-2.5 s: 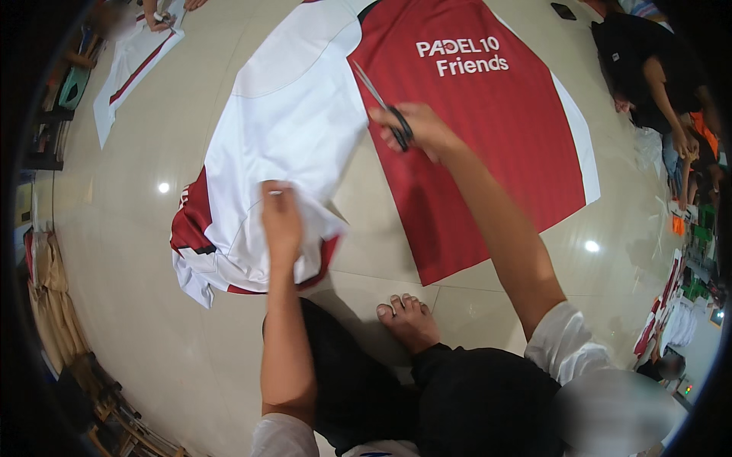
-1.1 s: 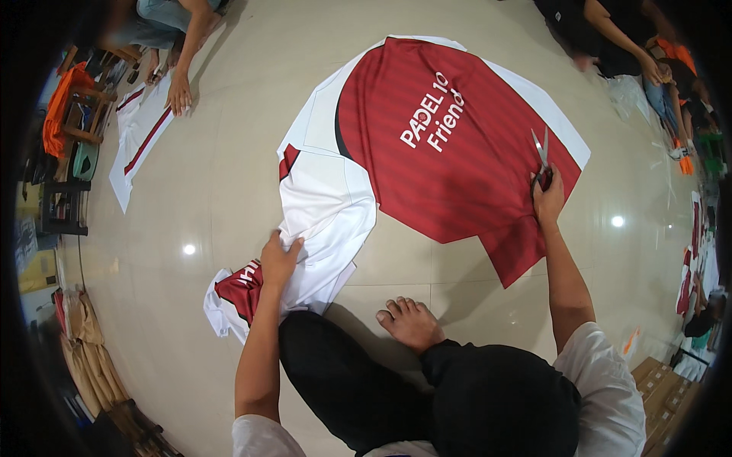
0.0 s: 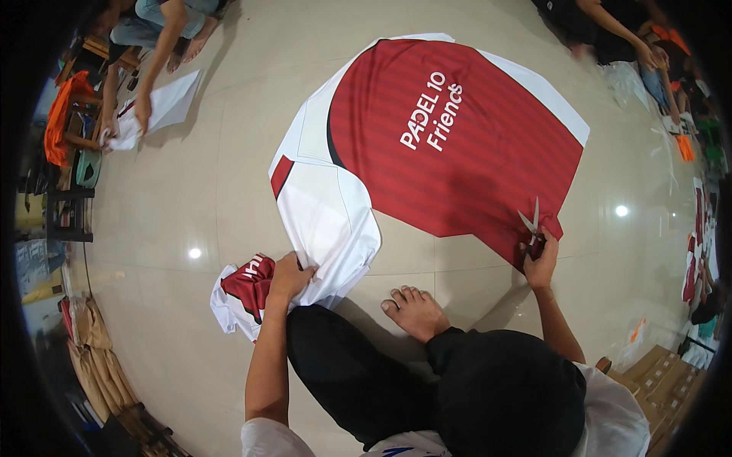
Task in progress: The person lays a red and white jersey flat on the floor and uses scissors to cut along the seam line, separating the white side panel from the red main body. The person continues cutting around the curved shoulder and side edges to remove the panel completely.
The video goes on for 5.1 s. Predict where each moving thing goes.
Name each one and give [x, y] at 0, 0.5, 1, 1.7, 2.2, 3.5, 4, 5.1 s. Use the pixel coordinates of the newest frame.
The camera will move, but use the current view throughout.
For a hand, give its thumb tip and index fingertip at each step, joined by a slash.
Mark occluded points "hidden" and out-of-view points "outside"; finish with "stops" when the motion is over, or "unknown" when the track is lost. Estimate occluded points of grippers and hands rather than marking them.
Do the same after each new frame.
black-handled scissors: [534, 232] [497, 239] [419, 263] [398, 256] [402, 253] [396, 245] stops
left hand: [315, 267]/[299, 262] [311, 244]/[300, 251] [359, 245]/[348, 230] [341, 200]/[317, 180] [369, 220]/[353, 201] [373, 230]/[368, 225] stops
right hand: [524, 244]/[545, 226] [484, 247]/[495, 231] [413, 277]/[414, 272] [390, 267]/[393, 264] [391, 265]/[395, 261] [385, 253]/[388, 252] stops

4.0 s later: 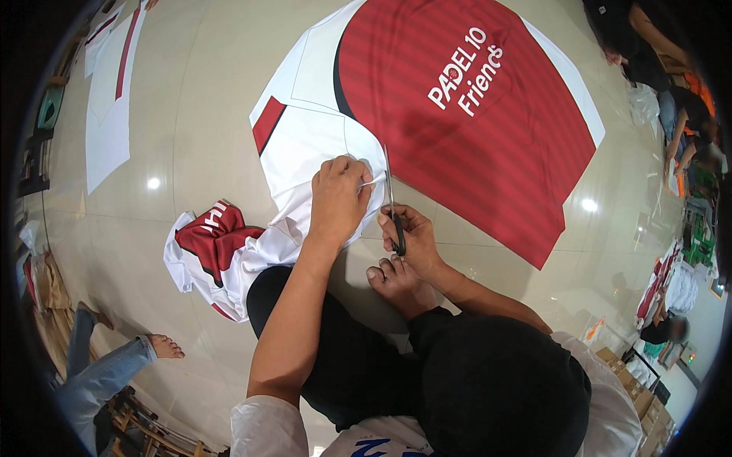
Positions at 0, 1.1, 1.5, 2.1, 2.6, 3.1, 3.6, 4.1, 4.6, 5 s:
black-handled scissors: [392, 206] [392, 203] [394, 200] [394, 196] [397, 192] [398, 190] [399, 186] [400, 183] [401, 177] [400, 173]
right hand: [381, 216]/[381, 215] [380, 214]/[381, 212] [382, 213]/[384, 211] [382, 209]/[385, 208] [385, 204]/[388, 203] [387, 204]/[391, 203] [388, 201]/[392, 201] [389, 196]/[393, 195] [390, 192]/[396, 192] [393, 189]/[396, 188]

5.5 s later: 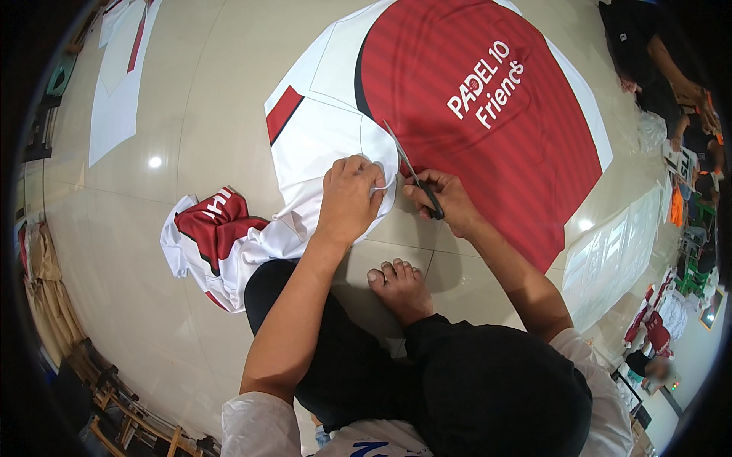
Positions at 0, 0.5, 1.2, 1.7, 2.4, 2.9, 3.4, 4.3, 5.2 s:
black-handled scissors: [414, 174] [413, 168] [416, 163] [415, 159] [412, 153] [410, 148] [407, 144] [405, 140] [399, 132]
right hand: [406, 189]/[410, 188] [406, 183]/[412, 183] [410, 179]/[415, 177] [412, 176]/[415, 172] [408, 168]/[412, 165] [407, 164]/[412, 162] [404, 159]/[410, 157] [401, 155]/[409, 154] [395, 148]/[404, 147]

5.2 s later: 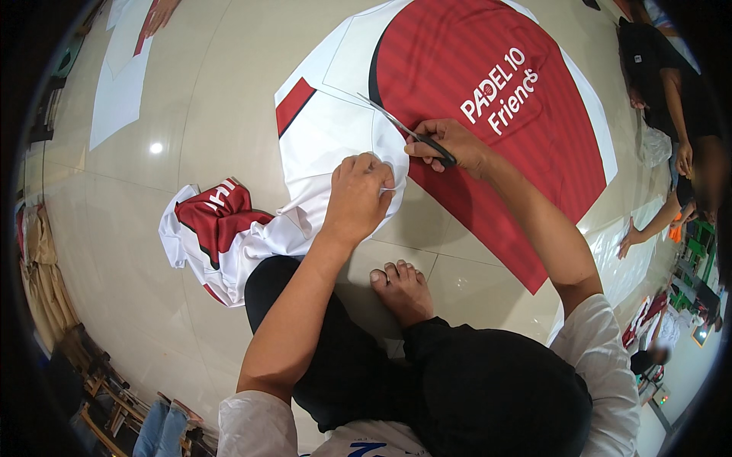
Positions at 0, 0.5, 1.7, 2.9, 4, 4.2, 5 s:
black-handled scissors: [411, 133] [410, 133] [404, 124] [396, 116] [388, 109] [386, 107] [381, 105]
right hand: [406, 149]/[414, 147] [405, 150]/[414, 148] [399, 140]/[407, 141] [394, 132]/[402, 131] [385, 126]/[396, 126] [382, 122]/[394, 122] [376, 120]/[390, 120]

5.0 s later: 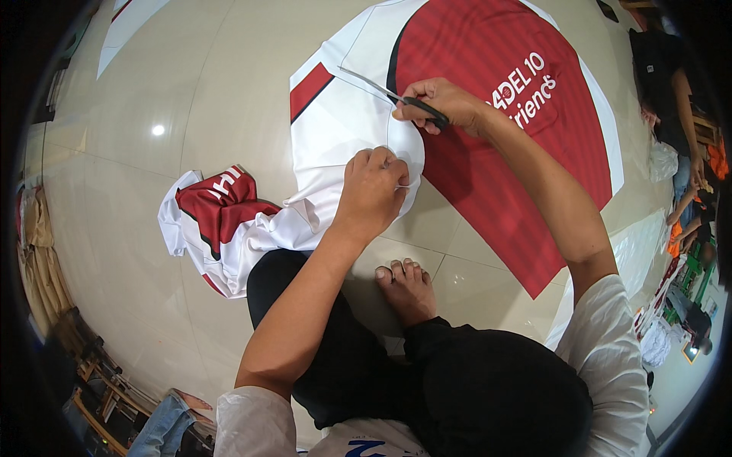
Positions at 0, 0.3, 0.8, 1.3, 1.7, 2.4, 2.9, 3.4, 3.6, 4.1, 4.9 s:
black-handled scissors: [399, 98] [395, 95] [390, 92] [387, 89] [385, 89] [381, 86] [375, 83] [366, 82] [365, 85] [355, 83] [337, 64]
right hand: [394, 114]/[407, 114] [391, 112]/[404, 112] [386, 108]/[401, 109] [382, 105]/[397, 106] [381, 106]/[395, 105] [376, 102]/[393, 102] [370, 98]/[387, 101] [360, 98]/[375, 100] [355, 101]/[371, 102] [342, 98]/[357, 99] [320, 76]/[341, 82]

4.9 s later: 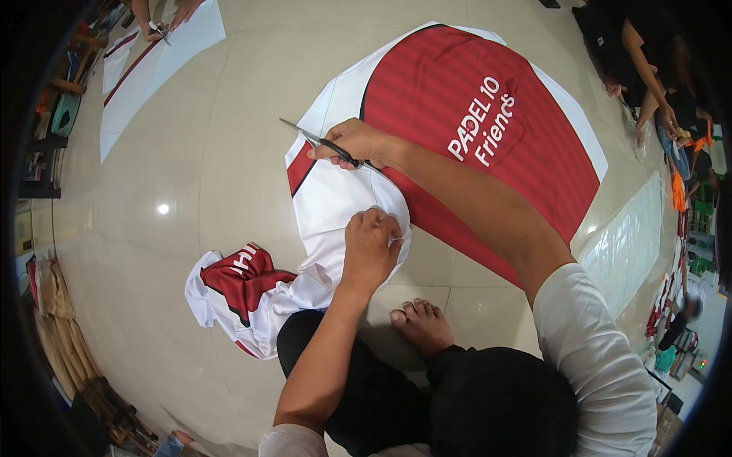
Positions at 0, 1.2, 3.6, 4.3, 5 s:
black-handled scissors: [319, 141] [542, 270] [607, 108] [477, 115] [531, 146]
red jersey panel with white lettering: [476, 139] [498, 149] [436, 80] [390, 78] [422, 102]
crumpled white fabric with red patches: [307, 267] [242, 269] stops
left hand: [396, 242]/[395, 233] [314, 127]/[297, 114] [262, 213]/[257, 192] [328, 223]/[320, 223] [354, 251]/[348, 250]
right hand: [307, 155]/[327, 155] [535, 284]/[548, 281] [596, 98]/[607, 99] [475, 128]/[491, 111] [523, 160]/[541, 148]

